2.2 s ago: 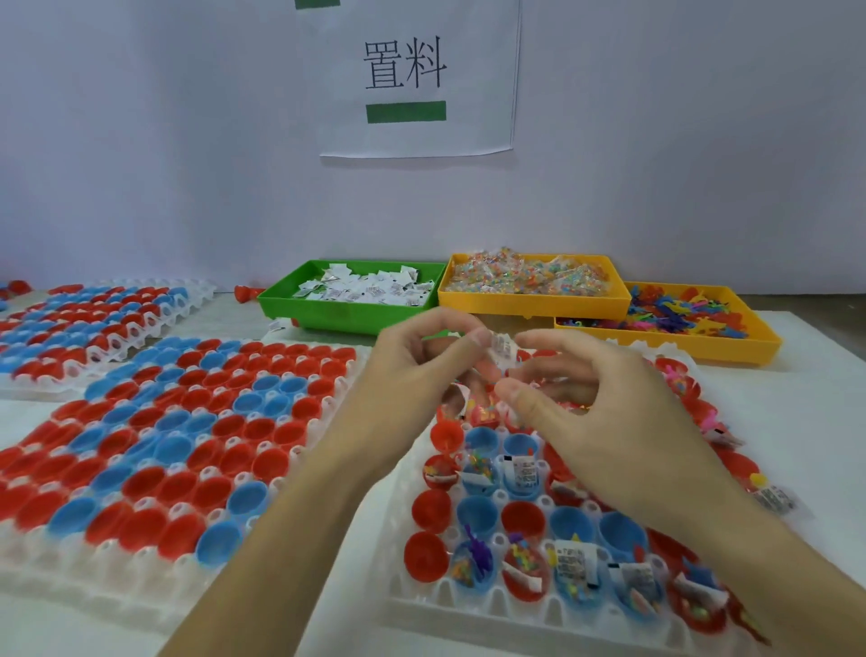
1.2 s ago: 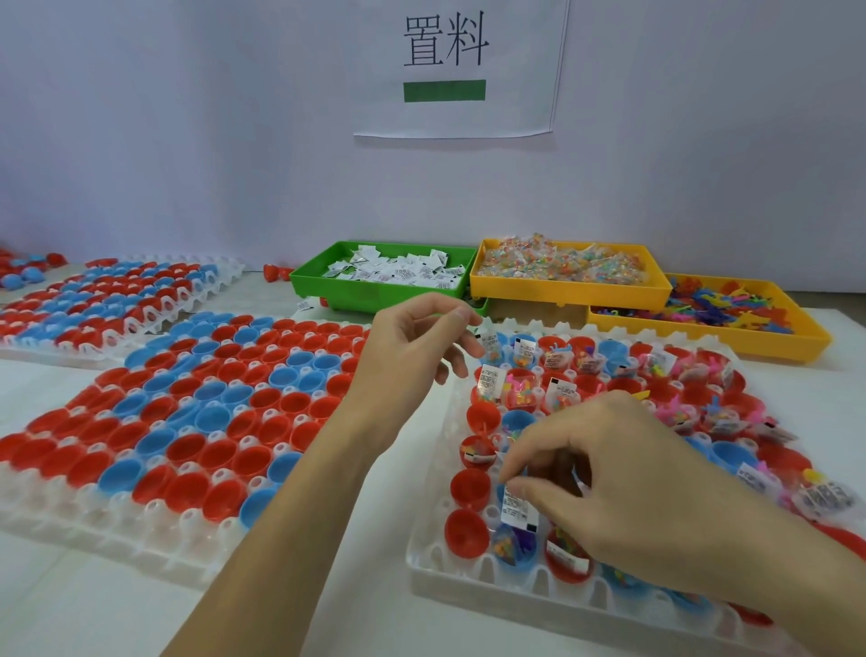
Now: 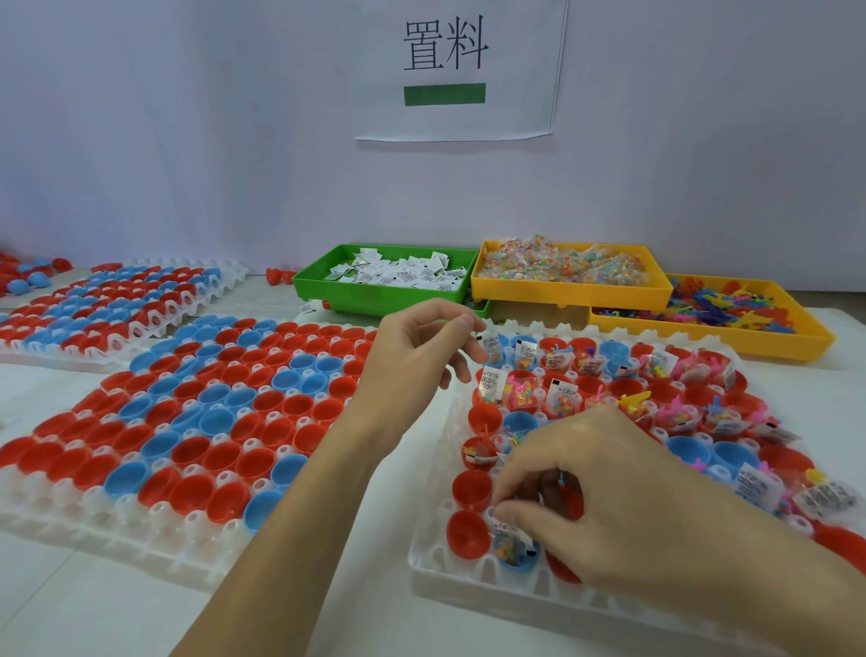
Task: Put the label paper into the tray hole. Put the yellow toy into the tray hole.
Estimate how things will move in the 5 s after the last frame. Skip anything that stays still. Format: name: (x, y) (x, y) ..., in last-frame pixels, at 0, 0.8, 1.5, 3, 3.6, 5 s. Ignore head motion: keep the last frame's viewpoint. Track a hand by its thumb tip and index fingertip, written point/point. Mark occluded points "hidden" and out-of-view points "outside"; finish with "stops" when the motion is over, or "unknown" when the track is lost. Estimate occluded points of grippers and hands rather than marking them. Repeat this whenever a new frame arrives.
yellow plastic toy: hidden hidden hidden (506, 343) (472, 491) hidden
left hand: (465, 318)/(485, 331) (462, 319)/(482, 331) (439, 352)/(461, 348) (499, 356)/(497, 346) (429, 320)/(451, 320) unknown
right hand: (487, 516)/(486, 516) (494, 487)/(490, 497) (805, 325)/(770, 310) (512, 321)/(504, 320) (457, 454)/(448, 462) unknown

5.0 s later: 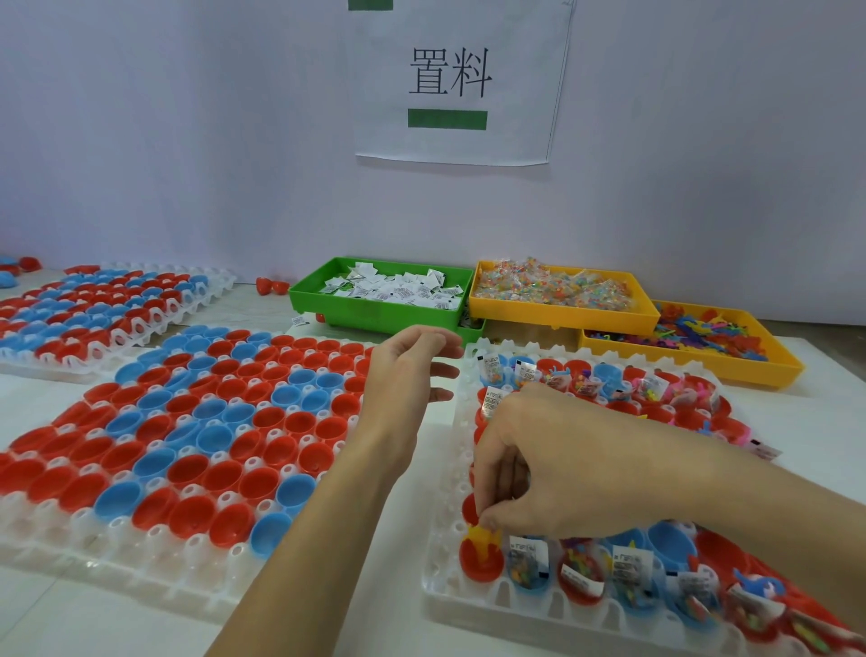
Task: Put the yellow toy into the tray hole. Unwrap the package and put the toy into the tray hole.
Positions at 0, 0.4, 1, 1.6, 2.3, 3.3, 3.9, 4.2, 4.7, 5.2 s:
small clear candy packet: hidden hidden hidden hidden (603, 266) (466, 340) (444, 336) (463, 330) (476, 331) (485, 352)

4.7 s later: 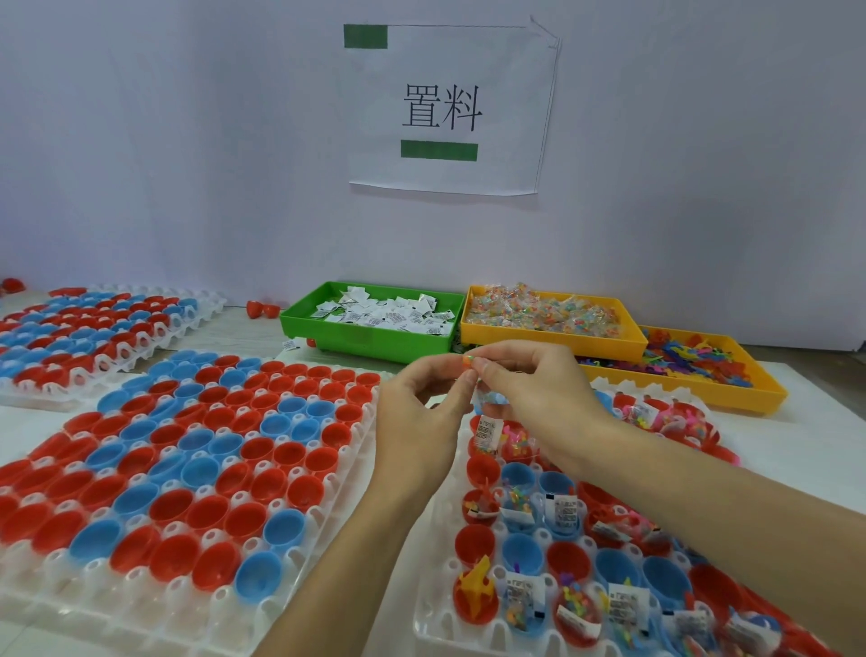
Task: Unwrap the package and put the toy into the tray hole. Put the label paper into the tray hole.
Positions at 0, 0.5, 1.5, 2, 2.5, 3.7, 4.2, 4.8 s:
small clear candy packet: (468, 360) (477, 382) hidden hidden (472, 600) stops
left hand: (473, 371)/(473, 358) (478, 382)/(488, 368) unknown
right hand: (474, 361)/(463, 356) (480, 367)/(476, 374) unknown

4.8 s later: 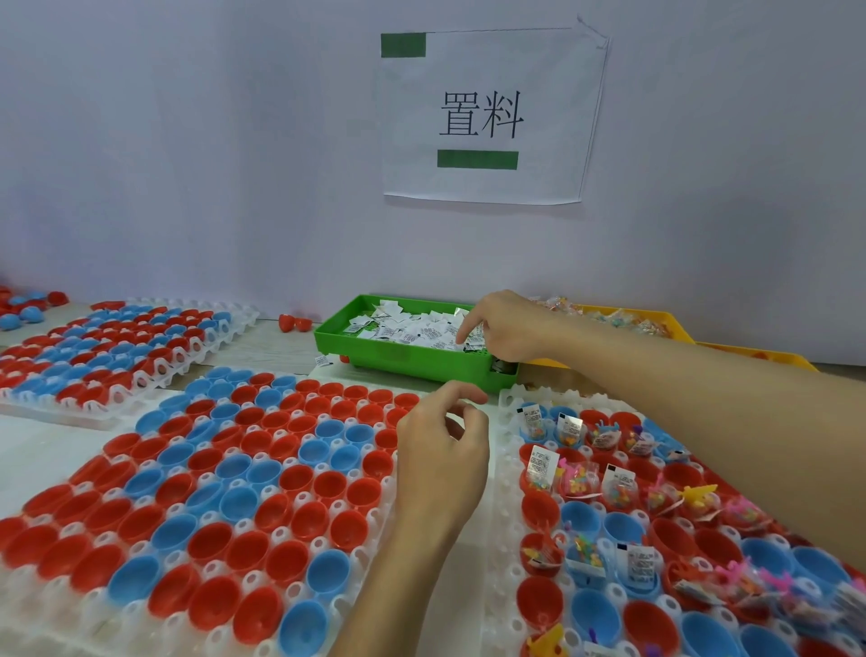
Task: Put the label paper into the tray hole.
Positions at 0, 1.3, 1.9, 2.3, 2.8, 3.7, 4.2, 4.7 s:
white printed label paper: hidden (589, 485) (563, 609) (560, 640) (547, 637) stops
left hand: (469, 405)/(493, 398) (573, 547)/(564, 538) outside/(564, 655) outside/(562, 656) outside/(535, 639) (476, 489)/(493, 491) unknown
right hand: (499, 326)/(455, 341) (582, 463)/(578, 466) (546, 582)/(545, 585) (539, 614)/(536, 610) (525, 611)/(514, 610) outside outside outside

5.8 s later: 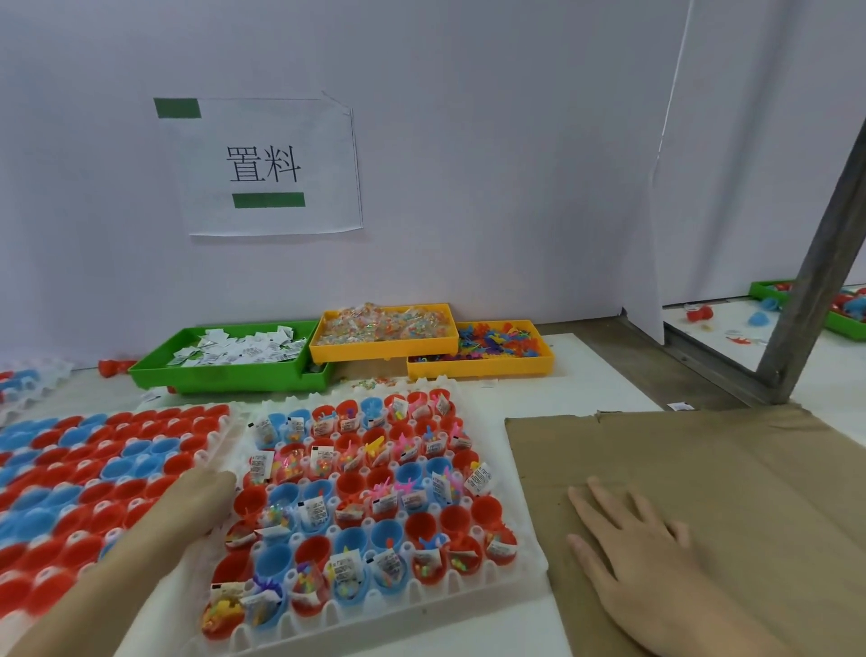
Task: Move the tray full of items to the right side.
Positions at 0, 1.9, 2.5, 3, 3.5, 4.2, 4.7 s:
clear tray of filled egg shells: (361, 490) hidden (328, 484) (419, 471) (633, 498) (663, 521) (664, 518)
brown cardboard sheet: (697, 528) (696, 544) (696, 544) (696, 544) (696, 544) (696, 544) (722, 537)

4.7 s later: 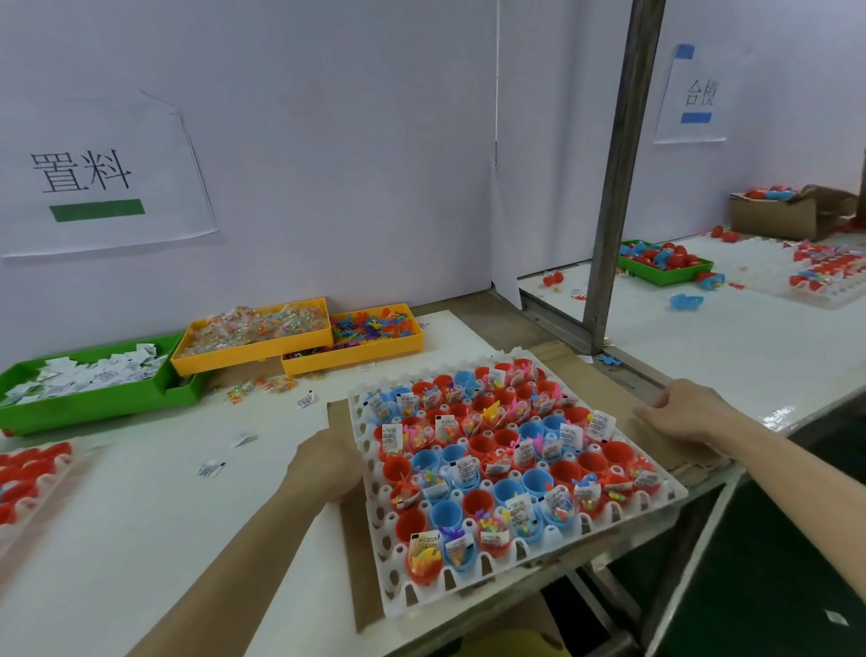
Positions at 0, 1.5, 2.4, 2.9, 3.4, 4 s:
clear tray of filled egg shells: (495, 454) (630, 445) (662, 443) (706, 428) (717, 415) (707, 410)
brown cardboard sheet: (534, 458) (656, 437) (683, 434) (724, 419) (732, 409) (723, 405)
left hand: (356, 450)/(349, 457) (473, 438)/(457, 437) (500, 439)/(485, 434) (553, 423)/(540, 415) (567, 412)/(555, 406) (477, 400)/(468, 406)
right hand: (633, 404)/(654, 419) (762, 390)/(779, 398) (785, 389)/(795, 395) (804, 378)/(815, 389) (818, 370)/(831, 376) (657, 287)/(655, 278)

